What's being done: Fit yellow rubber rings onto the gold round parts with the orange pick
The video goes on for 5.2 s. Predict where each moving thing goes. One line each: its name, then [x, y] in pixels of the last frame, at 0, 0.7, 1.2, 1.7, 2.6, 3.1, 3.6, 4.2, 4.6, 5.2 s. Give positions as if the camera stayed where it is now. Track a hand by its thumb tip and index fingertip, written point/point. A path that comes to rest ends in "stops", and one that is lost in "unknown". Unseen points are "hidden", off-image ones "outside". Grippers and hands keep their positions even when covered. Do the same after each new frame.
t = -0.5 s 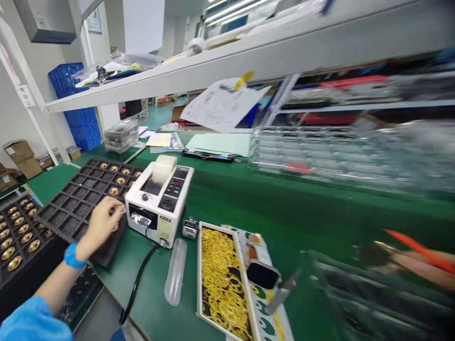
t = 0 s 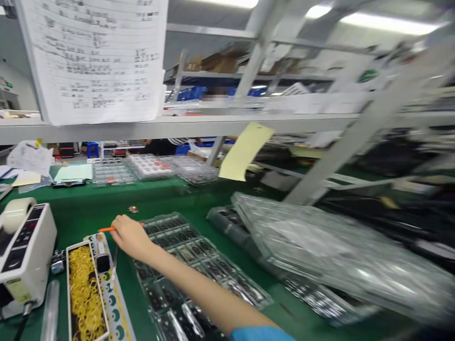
orange pick: [108, 229] [131, 276] [127, 323] [134, 296] [138, 300] [118, 332] [148, 295] [113, 311] [120, 317] [111, 316]
gold round watch case: [1, 308] [87, 278] [89, 279] [95, 283] [94, 292] [96, 289] [92, 304] [99, 302] [100, 298] [73, 273]
right hand: [113, 231]/[114, 231] [121, 274]/[115, 284] [120, 318]/[103, 318] [121, 293]/[111, 290] [124, 297]/[112, 291] [115, 320]/[101, 315] [132, 287]/[120, 291] [110, 297]/[107, 301] [106, 309]/[108, 320] [113, 307]/[107, 315]

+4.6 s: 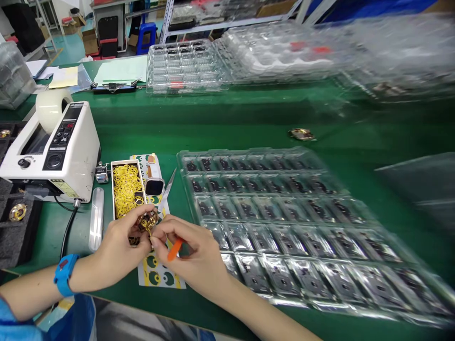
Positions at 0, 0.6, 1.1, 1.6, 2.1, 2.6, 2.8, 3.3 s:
orange pick: [175, 249] [157, 235] [296, 196] [343, 188] [169, 235] [206, 242] [194, 215] [187, 217]
gold round watch case: [147, 222] [114, 193] [125, 202] [136, 206] [146, 219] [145, 220] [150, 219] [153, 223]
small silver and black disc: hidden hidden hidden hidden [153, 230] [164, 222] [157, 221] [153, 222]
left hand: [146, 235]/[154, 208] [126, 200]/[120, 182] [123, 194]/[122, 191] [142, 211]/[139, 187] [155, 228]/[147, 235] [152, 229]/[155, 213] [149, 229]/[155, 197] [151, 236]/[161, 207]
right hand: [155, 235]/[158, 247] [160, 228]/[152, 233] [279, 200]/[267, 201] [298, 196]/[314, 206] [160, 232]/[148, 204] [175, 223]/[164, 228] [162, 220]/[166, 229] [160, 221]/[163, 233]

